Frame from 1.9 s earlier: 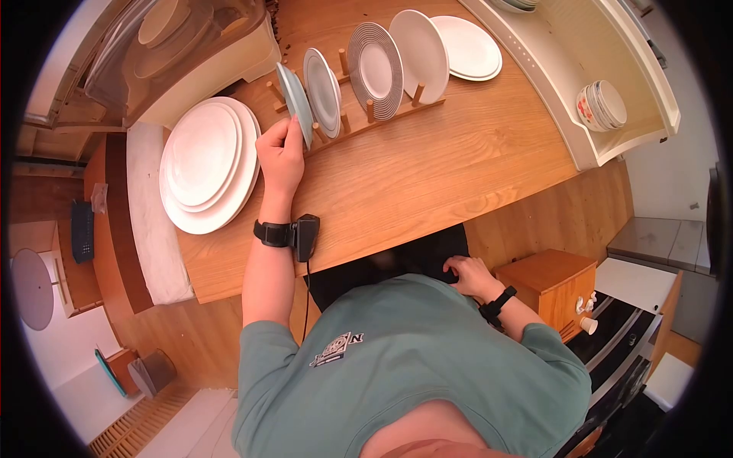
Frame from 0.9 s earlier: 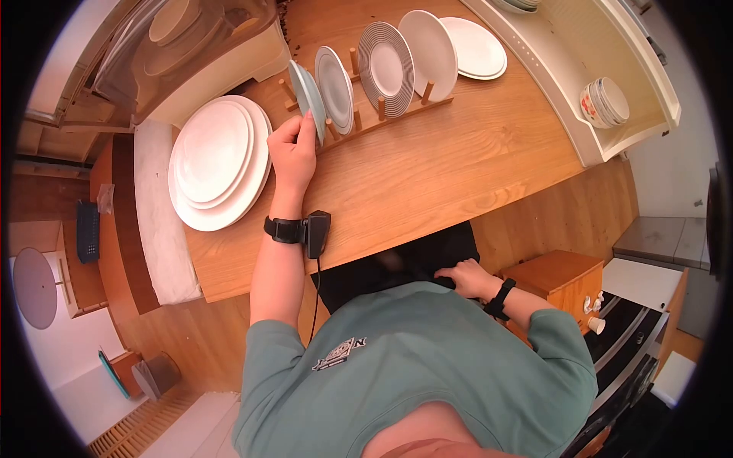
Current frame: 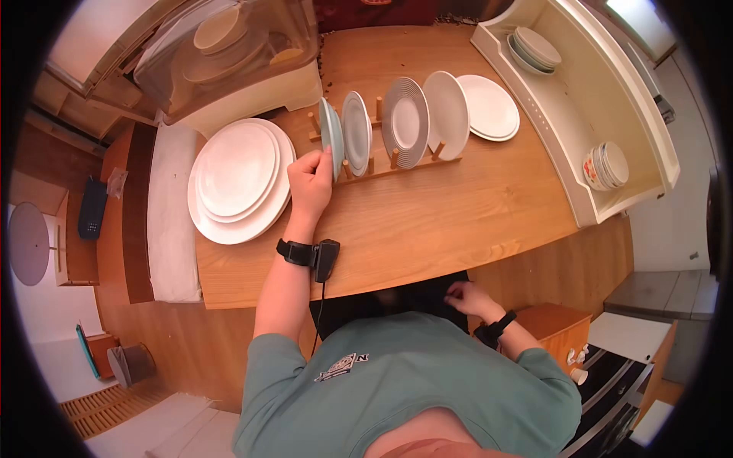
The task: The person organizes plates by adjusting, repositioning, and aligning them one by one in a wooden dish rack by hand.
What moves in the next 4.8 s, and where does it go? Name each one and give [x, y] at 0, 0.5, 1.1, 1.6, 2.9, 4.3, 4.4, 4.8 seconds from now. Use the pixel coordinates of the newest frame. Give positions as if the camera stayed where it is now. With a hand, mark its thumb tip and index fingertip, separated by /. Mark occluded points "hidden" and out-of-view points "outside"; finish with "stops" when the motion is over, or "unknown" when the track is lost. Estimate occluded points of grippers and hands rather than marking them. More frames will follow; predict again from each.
left hand: [328, 149]/[326, 174] [330, 150]/[327, 174] [330, 149]/[328, 173] [328, 148]/[326, 172] [340, 157]/[326, 174] [347, 162]/[327, 173] [345, 163]/[326, 173] [337, 162]/[327, 173]
right hand: [446, 306]/[450, 300] [456, 283]/[469, 285] [464, 285]/[464, 292] [426, 312]/[425, 298] [412, 130]/[411, 124] [364, 164]/[373, 122] [359, 166]/[370, 123] [363, 158]/[371, 122]

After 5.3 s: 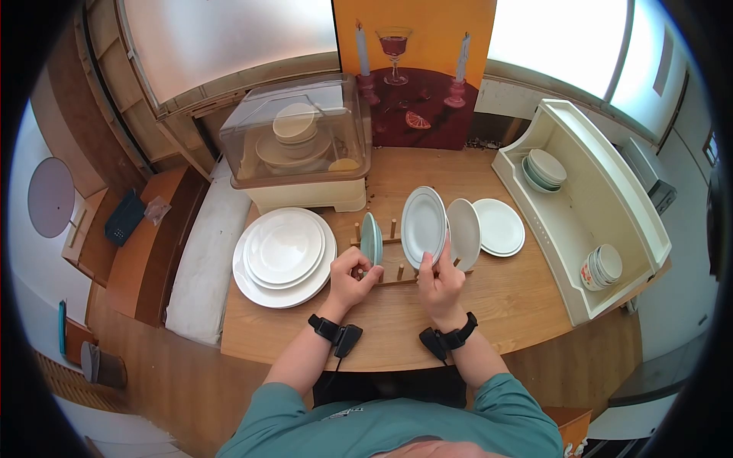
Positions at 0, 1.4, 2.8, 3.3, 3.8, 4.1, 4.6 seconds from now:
small pale blue-white plate: [424, 228] [410, 242] stops
left hand: [380, 265]/[367, 271] [370, 255]/[369, 266] [361, 247]/[360, 270] [369, 256]/[360, 249] [359, 250]/[349, 222] [356, 246]/[347, 221] [357, 243]/[351, 223]
right hand: [426, 256]/[444, 231] [408, 264]/[429, 229] [478, 237]/[482, 229] [486, 224]/[483, 219] [480, 219]/[462, 215] stops

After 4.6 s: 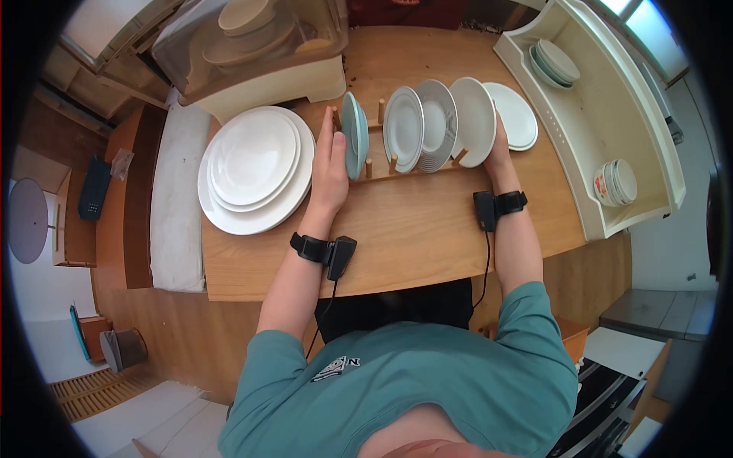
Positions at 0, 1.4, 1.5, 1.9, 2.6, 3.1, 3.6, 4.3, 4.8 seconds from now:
left hand: [338, 135]/[328, 110] [434, 300]/[467, 299] [437, 301]/[466, 299] [435, 296]/[456, 296] [442, 312]/[449, 302] [455, 309]/[460, 296] [449, 311]/[452, 297] [451, 322]/[463, 323] [442, 329]/[459, 328]

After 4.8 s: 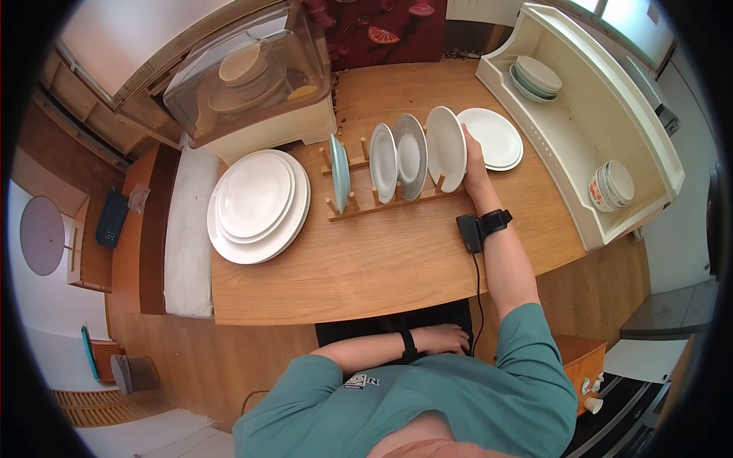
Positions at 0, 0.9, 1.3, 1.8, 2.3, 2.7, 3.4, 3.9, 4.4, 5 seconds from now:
left hand: [444, 355]/[462, 353] [446, 356]/[470, 343] [457, 351]/[470, 337] [438, 320]/[449, 306] [462, 358]/[464, 337] [459, 360]/[450, 346] [456, 337]/[455, 333] [417, 301]/[419, 291] [410, 291]/[414, 281] [409, 303]/[417, 296]
right hand: [462, 127]/[445, 134] [463, 127]/[442, 132] [463, 126]/[443, 129] [461, 125]/[444, 136] [461, 125]/[444, 137] [463, 124]/[444, 135] [463, 125]/[443, 133] [516, 235]/[505, 237] [461, 306]/[466, 301] [470, 295]/[479, 278]

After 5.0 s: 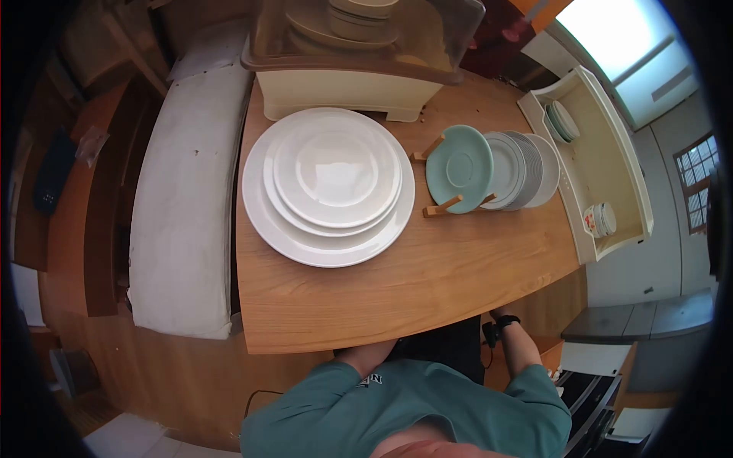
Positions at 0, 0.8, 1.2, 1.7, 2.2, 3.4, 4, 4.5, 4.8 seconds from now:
left hand: [449, 304]/[450, 296] [464, 351]/[453, 350] [446, 340]/[438, 340] [457, 352]/[440, 351] [512, 353]/[506, 353] [480, 168]/[455, 130] [473, 170]/[445, 131] stops
right hand: [480, 295]/[488, 280] [464, 377]/[470, 348] [450, 367]/[455, 340] [472, 356]/[476, 346] [512, 346]/[507, 337] [542, 155]/[527, 149] [535, 158]/[522, 151] [531, 161]/[519, 152] [530, 163]/[518, 156]

